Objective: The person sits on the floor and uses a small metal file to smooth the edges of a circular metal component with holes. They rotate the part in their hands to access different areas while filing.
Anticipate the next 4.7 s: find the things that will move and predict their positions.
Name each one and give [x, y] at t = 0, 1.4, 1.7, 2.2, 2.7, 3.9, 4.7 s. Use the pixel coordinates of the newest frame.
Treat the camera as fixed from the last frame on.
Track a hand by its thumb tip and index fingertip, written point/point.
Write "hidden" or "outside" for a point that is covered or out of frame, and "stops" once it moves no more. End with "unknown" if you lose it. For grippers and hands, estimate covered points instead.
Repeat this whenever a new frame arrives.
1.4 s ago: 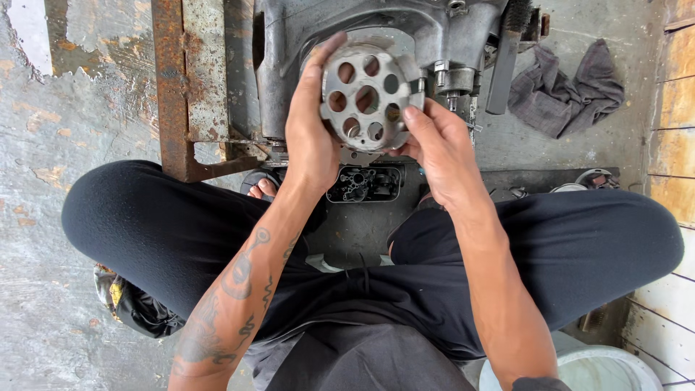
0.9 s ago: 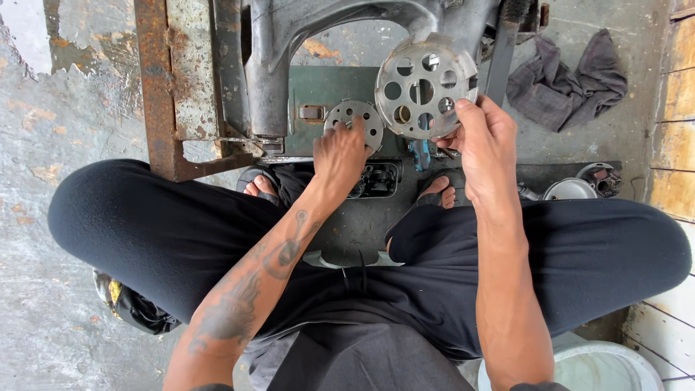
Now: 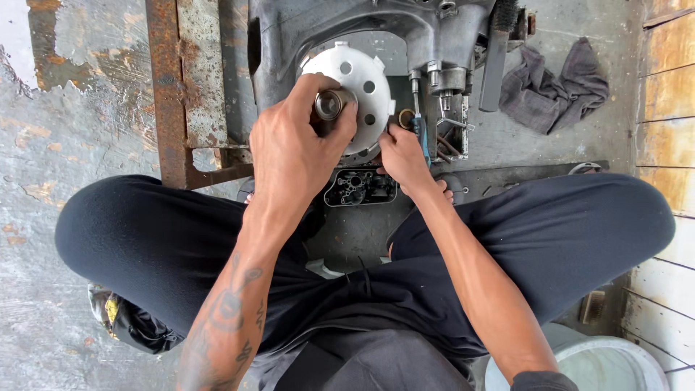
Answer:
perforated metal clutch drum: [362, 153] [349, 146] [354, 142] [360, 137] hidden [357, 134] [357, 134]
toothed metal plate with holes and brass hub: [339, 100] [334, 86] [329, 85] [333, 90] [385, 110] [346, 71] [309, 61]
left hand: [352, 116]/[335, 101] [342, 94]/[329, 82] [337, 95]/[324, 83] [342, 101]/[328, 90] [403, 131]/[388, 108] [272, 57]/[335, 28] [221, 53]/outside
right hand: [387, 138]/[387, 129] [339, 176]/[368, 118] [340, 162]/[371, 110] [344, 156]/[383, 95] [413, 123]/[400, 121] [412, 154]/[406, 158] [428, 126]/[429, 122]

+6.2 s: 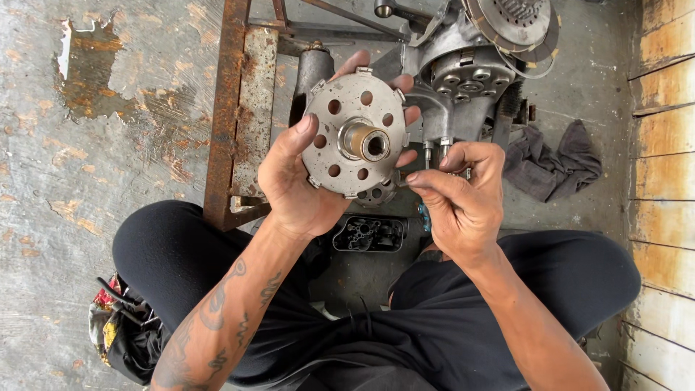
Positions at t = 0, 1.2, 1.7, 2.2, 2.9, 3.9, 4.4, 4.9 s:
toothed metal plate with holes and brass hub: [354, 134] [369, 148] [362, 140] [365, 144] [370, 152] [370, 152] [368, 150] [371, 145]
small thin metal file: [405, 180] [404, 180] [427, 177] [399, 184] [395, 189] [394, 191] [397, 186] [398, 184]
left hand: [313, 127]/[367, 64] [345, 135]/[389, 85] [327, 120]/[379, 73] [335, 121]/[383, 81] [339, 116]/[397, 92] [336, 118]/[392, 88] [334, 122]/[385, 89] [337, 117]/[388, 85]
right hand: [419, 182]/[415, 180] [410, 178]/[410, 171] [432, 184]/[430, 178] [411, 187]/[407, 181] [407, 190]/[403, 185] [404, 189]/[396, 187] [403, 186]/[403, 182] [410, 183]/[402, 181]

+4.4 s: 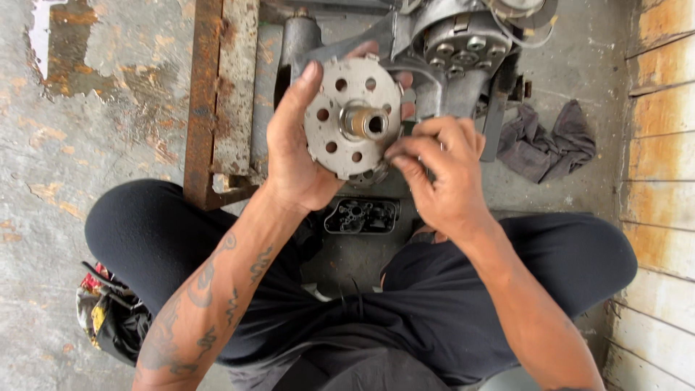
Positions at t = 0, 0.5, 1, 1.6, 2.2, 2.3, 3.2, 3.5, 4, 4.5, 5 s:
toothed metal plate with holes and brass hub: [353, 117] [356, 112] [355, 114] [355, 114] [355, 113] [356, 115] [346, 120] [334, 116] [347, 121] stops
small thin metal file: [386, 160] [387, 157] [383, 159] [382, 161] [384, 160] [386, 157] [377, 149] [378, 148] [372, 153] [389, 145] [353, 163]
left hand: [314, 83]/[372, 52] [317, 76]/[374, 47] [313, 70]/[371, 50] [313, 74]/[374, 46] [304, 67]/[377, 48] [301, 69]/[379, 49] [339, 116]/[350, 40] [308, 104]/[336, 44] [316, 92]/[371, 55] [305, 87]/[366, 49] [312, 89]/[371, 56]
right hand: [392, 160]/[392, 155] [399, 155]/[390, 154] [395, 158]/[388, 156] [393, 159]/[389, 155] [392, 158]/[386, 155] [396, 157]/[391, 152] [384, 159]/[379, 158] [384, 160]/[383, 152] [380, 160]/[377, 154] [396, 149]/[395, 146] [363, 166]/[361, 164]

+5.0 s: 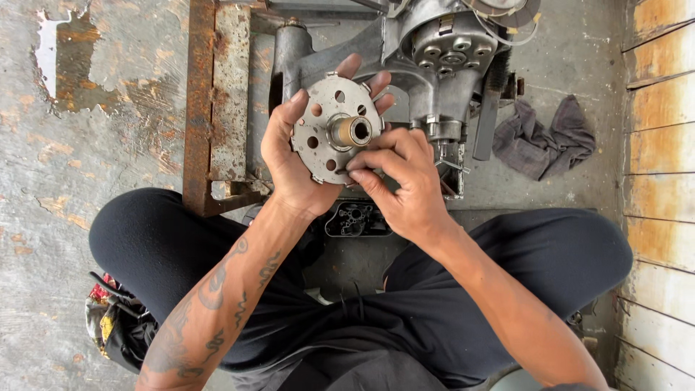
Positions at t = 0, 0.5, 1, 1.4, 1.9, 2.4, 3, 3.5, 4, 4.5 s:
toothed metal plate with holes and brass hub: [337, 129] [337, 134] [332, 126] [333, 127] [323, 122] [336, 131] stops
small thin metal file: [345, 171] [342, 183] [348, 180] [346, 183] [361, 164] [342, 180] [335, 183] [351, 166] stops
left hand: [300, 102]/[358, 68] [302, 106]/[359, 75] [296, 102]/[354, 61] [297, 102]/[357, 60] [280, 98]/[344, 48] [303, 108]/[361, 65] [302, 104]/[357, 64] [307, 106]/[360, 68] stops
right hand: [355, 173]/[353, 171] [347, 187]/[347, 181] [357, 182]/[354, 180] [351, 186]/[352, 179] [371, 167]/[370, 165] [348, 187]/[351, 178] [343, 186]/[343, 182] [359, 173]/[362, 170] [352, 177]/[355, 177] [356, 174]/[358, 171]

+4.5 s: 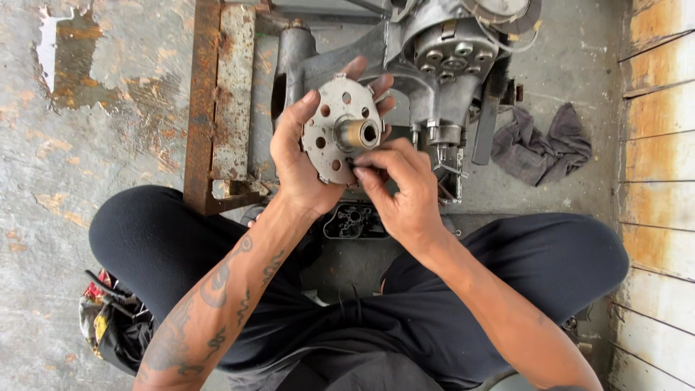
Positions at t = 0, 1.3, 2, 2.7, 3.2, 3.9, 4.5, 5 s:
small thin metal file: [351, 164] [379, 148] [354, 167] [335, 180] [387, 152] [362, 170] [350, 179] [343, 184]
left hand: [311, 102]/[364, 69] [300, 99]/[362, 68] [299, 99]/[356, 63] [303, 97]/[354, 63] [298, 100]/[346, 55] [303, 99]/[351, 47] [311, 102]/[365, 50] [309, 104]/[365, 52]
right hand: [359, 172]/[361, 169] [384, 156]/[383, 156] [362, 172]/[362, 171] [340, 185]/[343, 182] [392, 161]/[389, 163] [371, 173]/[371, 173] [357, 182]/[358, 177] [348, 186]/[349, 182]

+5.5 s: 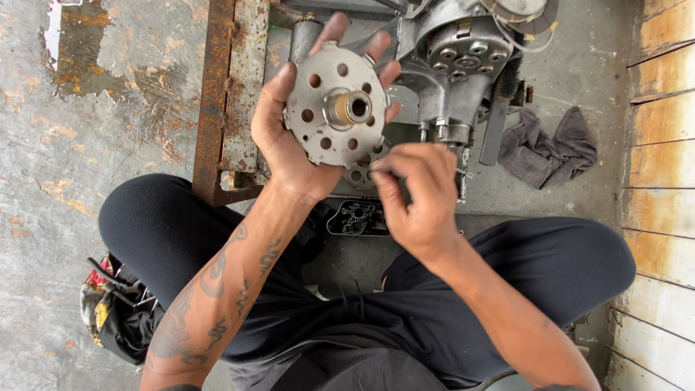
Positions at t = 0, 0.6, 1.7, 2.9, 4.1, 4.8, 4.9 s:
toothed metal plate with holes and brass hub: [336, 105] [343, 110] [355, 119] [360, 130] stops
small thin metal file: [370, 169] [360, 171] [355, 166] [358, 175] [341, 179] stops
left hand: [290, 76]/[344, 26] [303, 79]/[362, 30] [319, 93]/[369, 43] [317, 91]/[367, 77] [315, 100]/[371, 47] [322, 107]/[375, 58] [323, 109]/[374, 56]
right hand: [376, 175]/[381, 171] [368, 174]/[369, 167] [362, 171]/[365, 169] [368, 181]/[365, 178] [352, 183]/[354, 182] stops

